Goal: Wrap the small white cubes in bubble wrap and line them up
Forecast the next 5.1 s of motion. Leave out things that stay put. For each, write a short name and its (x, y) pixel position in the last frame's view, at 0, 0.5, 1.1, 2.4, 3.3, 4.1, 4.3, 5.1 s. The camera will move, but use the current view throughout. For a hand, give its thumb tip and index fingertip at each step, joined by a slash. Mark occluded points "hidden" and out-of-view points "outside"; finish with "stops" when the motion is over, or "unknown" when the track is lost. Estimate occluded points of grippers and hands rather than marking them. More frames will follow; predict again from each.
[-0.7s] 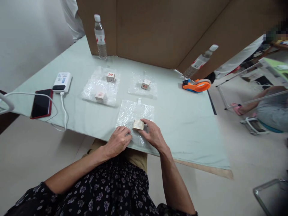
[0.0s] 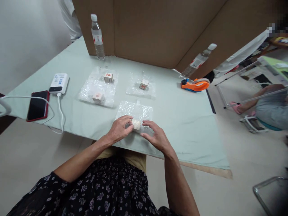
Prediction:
clear bubble wrap sheet: (135, 115) (135, 115) (136, 115) (138, 113) (143, 119) (139, 118) (138, 117) (137, 114)
left hand: (131, 125)/(132, 127) (133, 123)/(132, 126) (132, 123)/(131, 124) (125, 121)/(122, 123) (134, 125)/(135, 126) (134, 127)/(136, 128) (134, 126)/(136, 128) (137, 126)/(136, 121)
right hand: (142, 133)/(142, 126) (141, 126)/(142, 129) (138, 131)/(132, 128) (132, 123)/(133, 116) (154, 129)/(157, 126) (143, 124)/(144, 121) (141, 123)/(141, 122) (140, 128)/(137, 125)

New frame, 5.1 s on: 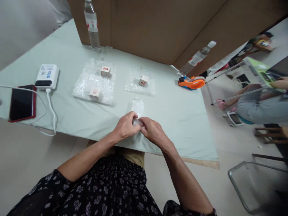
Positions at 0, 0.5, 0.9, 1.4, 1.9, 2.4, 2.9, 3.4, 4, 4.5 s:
clear bubble wrap sheet: (138, 113) (138, 113) (138, 115) (138, 115) (141, 120) (139, 121) (137, 128) (137, 121) (137, 118) (136, 118)
left hand: (138, 125)/(137, 119) (137, 124)/(139, 121) (136, 124)/(139, 122) (137, 124)/(142, 120) (137, 124)/(141, 122) (135, 123)/(136, 112) (131, 125)/(137, 122) (135, 124)/(137, 118) (137, 123)/(136, 108) (137, 121)/(139, 109)
right hand: (141, 127)/(138, 124) (143, 127)/(137, 124) (143, 112)/(144, 110) (138, 108)/(142, 110) (142, 111)/(141, 111) (142, 122)/(139, 120) (140, 131)/(135, 124) (141, 123)/(137, 119) (140, 111)/(137, 114) (138, 109)/(137, 112)

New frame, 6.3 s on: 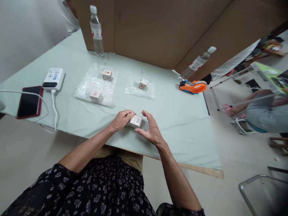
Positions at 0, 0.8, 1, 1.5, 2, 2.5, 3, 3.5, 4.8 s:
small white cube box: (136, 121) (179, 103) stops
small white cube box: (143, 85) (143, 85) (143, 85) (144, 86) (142, 116) (137, 119) (138, 120) (139, 121) (136, 121)
clear bubble wrap sheet: (135, 121) (178, 104) stops
clear bubble wrap sheet: (140, 86) (140, 86) (140, 86) (137, 85) (137, 113) (134, 115) (137, 112) (139, 111) (137, 113)
left hand: (135, 113)/(136, 117) (139, 108)/(142, 104) (137, 102)/(141, 97) (141, 96)/(141, 98) (134, 128)/(136, 130) (131, 131)/(131, 132) (134, 122)/(134, 124) (136, 120)/(135, 122) (123, 117)/(118, 120)
right hand: (136, 128)/(142, 111) (175, 104)/(182, 98) (173, 105)/(181, 97) (143, 89)/(148, 78) (141, 118)/(141, 111) (136, 123)/(137, 115) (140, 127)/(139, 116) (144, 123)/(145, 127) (137, 125)/(134, 122)

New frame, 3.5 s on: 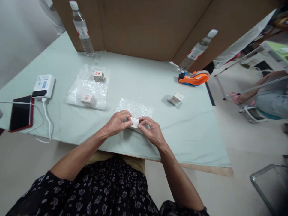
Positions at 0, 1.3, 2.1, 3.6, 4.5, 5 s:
clear bubble wrap sheet: (134, 112) (132, 114) (134, 113) (140, 116) (136, 115) (136, 115)
left hand: (131, 122)/(130, 124) (117, 119)/(113, 123) (122, 118)/(116, 109) (132, 126)/(133, 126) (132, 127)/(134, 126) (133, 127)/(136, 126)
right hand: (140, 125)/(141, 128) (133, 127)/(130, 125) (133, 125)/(130, 124) (141, 125)/(150, 118) (138, 129)/(140, 115) (137, 128)/(135, 114)

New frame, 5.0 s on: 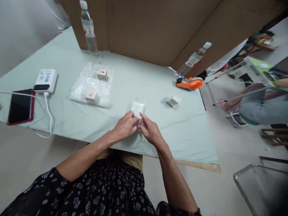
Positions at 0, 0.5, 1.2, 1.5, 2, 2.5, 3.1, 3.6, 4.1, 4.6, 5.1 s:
small white cube box: (139, 124) (138, 123) (138, 121) (138, 121) (138, 121) (138, 125) (135, 122) (132, 122) stops
clear bubble wrap sheet: (138, 113) (137, 112) (138, 111) (138, 112) (139, 117) (137, 124) (135, 120) (132, 121) stops
left hand: (135, 125)/(137, 124) (137, 122)/(137, 120) (137, 123)/(140, 121) (137, 124)/(140, 121) (136, 123)/(138, 118) (134, 123)/(136, 119) (133, 122)/(137, 117) (131, 125)/(132, 109) (133, 123)/(133, 109) (133, 122)/(133, 109) (133, 121)/(133, 111)
right hand: (138, 126)/(137, 113) (142, 124)/(139, 111) (142, 112)/(143, 108) (136, 108)/(140, 109) (140, 112)/(139, 113) (139, 124)/(135, 122) (137, 122)/(135, 119) (137, 118)/(133, 118) (138, 117)/(136, 110) (136, 111)/(136, 112) (135, 117)/(131, 118)

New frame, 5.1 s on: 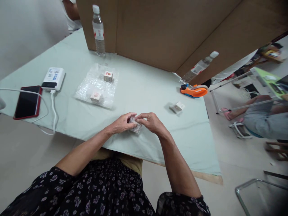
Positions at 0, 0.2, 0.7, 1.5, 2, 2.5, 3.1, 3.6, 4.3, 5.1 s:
small white cube box: (135, 124) (136, 124) (135, 125) (150, 122) (165, 101) (172, 104) (176, 104) (173, 103) stops
small white cube box: (96, 97) (96, 97) (96, 97) (96, 97) (96, 97) (96, 97) (96, 97) (96, 97) (98, 96) (140, 123)
clear bubble wrap sheet: (178, 108) (178, 108) (178, 108) (178, 108) (178, 108) (180, 109) (184, 108) stops
clear bubble wrap sheet: (135, 124) (136, 123) (135, 124) (149, 122) (164, 102) (171, 104) (175, 105) (171, 103) stops
clear bubble wrap sheet: (95, 94) (95, 94) (95, 94) (95, 94) (95, 94) (95, 94) (95, 94) (95, 94) (97, 105) (133, 130)
left hand: (137, 125)/(137, 114) (137, 124)/(138, 115) (136, 124)/(137, 116) (149, 121)/(147, 113) (164, 99)/(159, 91) (171, 101)/(166, 94) (173, 103)/(167, 98) (87, 100)/(79, 82) (80, 111)/(85, 107) (125, 143)/(130, 145)
right hand: (138, 120)/(135, 122) (139, 120)/(134, 121) (138, 123)/(133, 123) (149, 127)/(154, 113) (176, 120)/(185, 114) (179, 113)/(185, 105) (186, 111)/(192, 105) (120, 105)/(120, 97) (100, 101)/(100, 89) (140, 126)/(141, 117)

